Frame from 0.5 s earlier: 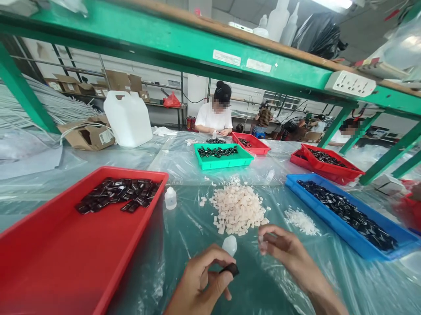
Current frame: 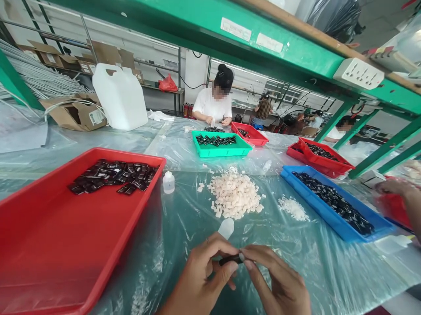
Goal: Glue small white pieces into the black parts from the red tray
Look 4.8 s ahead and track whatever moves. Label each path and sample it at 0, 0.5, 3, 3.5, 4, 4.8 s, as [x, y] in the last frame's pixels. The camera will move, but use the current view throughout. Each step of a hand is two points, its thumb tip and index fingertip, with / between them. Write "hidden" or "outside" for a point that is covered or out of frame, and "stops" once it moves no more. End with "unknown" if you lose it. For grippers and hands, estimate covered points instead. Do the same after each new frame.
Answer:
small black plastic shell: [231, 260] [223, 257] hidden hidden [234, 268] [231, 266]
small cream plastic insert: [241, 256] [232, 254] hidden hidden hidden hidden
tiny white end piece: hidden hidden hidden hidden [248, 264] [239, 265]
left hand: [239, 258]/[244, 262] [227, 253]/[231, 262] unknown
right hand: [247, 261]/[242, 254] [237, 260]/[235, 254] [293, 216]/[292, 211] [293, 217]/[292, 215] [255, 272]/[252, 265] unknown

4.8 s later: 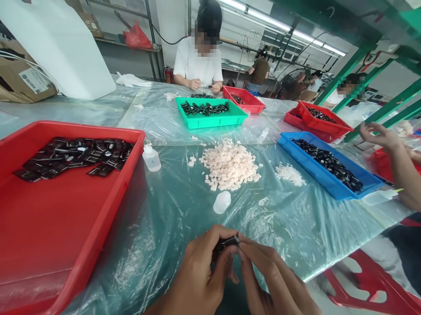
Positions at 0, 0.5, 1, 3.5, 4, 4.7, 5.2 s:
translucent squeeze glue bottle: [222, 202] [222, 202] [222, 202] [222, 202] [219, 210] [230, 186] [223, 200]
small black plastic shell: [228, 242] [225, 242] [218, 234] hidden hidden hidden hidden
small black plastic shell: hidden hidden hidden hidden hidden [214, 209] [195, 199]
tiny white end piece: [237, 240] [233, 239] [226, 230] hidden hidden hidden hidden
left hand: [234, 245]/[242, 246] [228, 244]/[238, 244] [224, 237]/[231, 240] [12, 295]/[55, 287] [101, 175]/[99, 164] [220, 208]/[221, 209] [203, 198]/[192, 199]

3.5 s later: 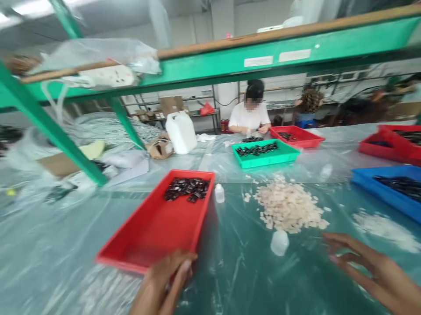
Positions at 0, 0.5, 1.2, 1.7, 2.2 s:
translucent squeeze glue bottle: [280, 242] [276, 246] [283, 222] [280, 238] [287, 244]
small black plastic shell: hidden hidden [271, 240] [255, 228] [259, 229]
left hand: [186, 249]/[189, 258] [197, 201]/[196, 194] [277, 241]/[278, 243] [261, 229]/[252, 227] [259, 232]/[263, 225]
right hand: [331, 253]/[322, 237] [279, 254]/[274, 236] [288, 227]/[284, 216] [281, 240]/[276, 224] [290, 244]/[279, 226]

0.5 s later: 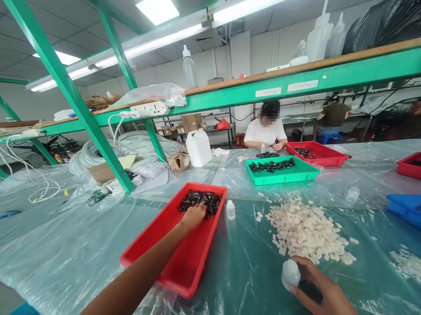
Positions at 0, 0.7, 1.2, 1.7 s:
translucent squeeze glue bottle: [291, 275] [297, 248] [294, 265] [302, 274]
small black plastic shell: hidden [283, 266] [266, 249] [269, 251]
left hand: [210, 214]/[209, 207] [289, 268]/[291, 271] [272, 251]/[263, 248] [270, 255]/[273, 247]
right hand: [292, 283]/[288, 262] [300, 253]/[297, 240] [294, 268]/[288, 248] [304, 273]/[291, 251]

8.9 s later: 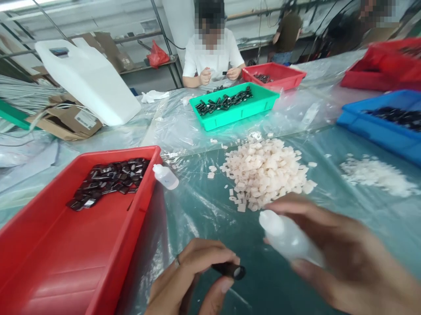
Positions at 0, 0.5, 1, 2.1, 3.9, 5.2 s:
translucent squeeze glue bottle: [289, 239] [247, 235] stops
right hand: [282, 252]/[273, 216] [295, 205]/[290, 192] [299, 196]/[299, 189] unknown

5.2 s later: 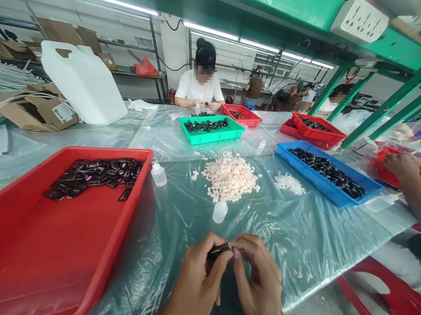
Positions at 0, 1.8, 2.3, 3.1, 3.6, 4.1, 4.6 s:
translucent squeeze glue bottle: [220, 212] [220, 212] [220, 212] [228, 198] [230, 206] [239, 210] [241, 213]
small black plastic shell: hidden hidden hidden [205, 204] [203, 206] [209, 209] [211, 211]
left hand: [231, 248]/[230, 261] [180, 234]/[171, 262] [135, 193]/[133, 186] [206, 195]/[208, 200] [203, 211]/[210, 202] [204, 212]/[211, 205] [205, 215]/[213, 205]
right hand: [239, 251]/[232, 249] [267, 202]/[263, 196] [226, 225]/[223, 210] [230, 202]/[228, 196] [232, 211]/[224, 194] [238, 214]/[231, 199] [237, 222]/[231, 203]

